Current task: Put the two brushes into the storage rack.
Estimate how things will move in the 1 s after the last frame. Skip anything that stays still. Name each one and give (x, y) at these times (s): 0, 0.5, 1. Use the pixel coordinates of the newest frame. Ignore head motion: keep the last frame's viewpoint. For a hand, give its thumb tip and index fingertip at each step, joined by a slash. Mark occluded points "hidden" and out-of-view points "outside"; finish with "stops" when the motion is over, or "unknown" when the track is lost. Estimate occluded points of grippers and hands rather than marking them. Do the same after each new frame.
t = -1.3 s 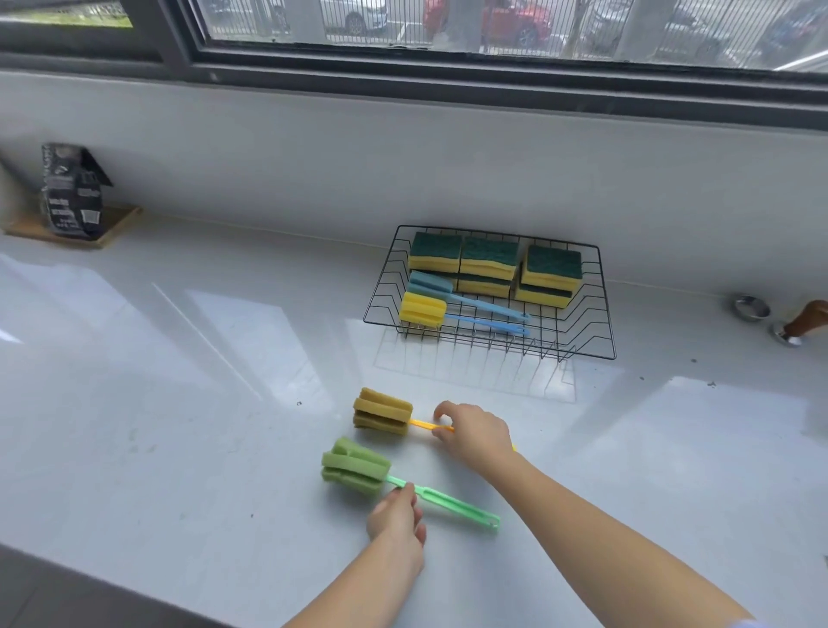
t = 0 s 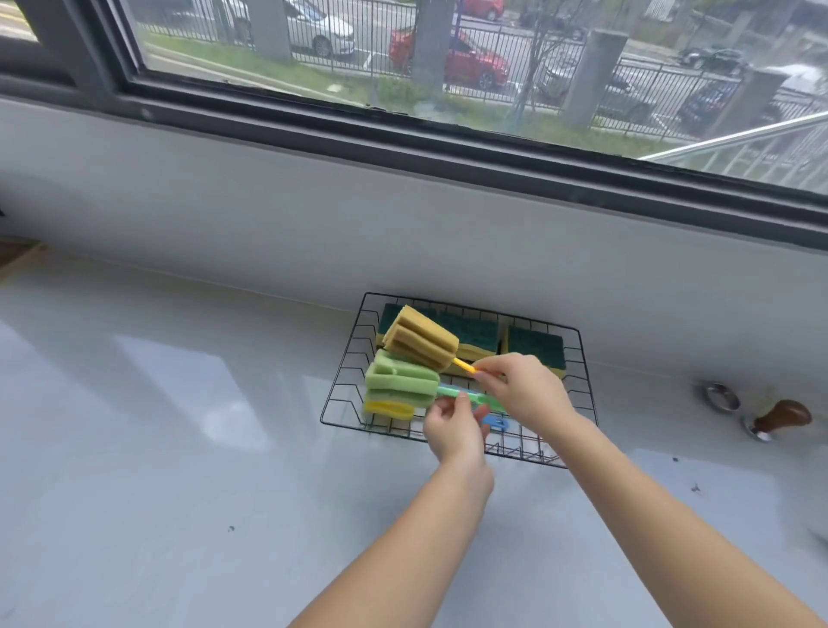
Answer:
mustard sponge brush with orange handle: (450, 357) (435, 371) (436, 379)
right hand: (475, 371)/(469, 372) (458, 385)/(454, 395) (462, 392)/(453, 383)

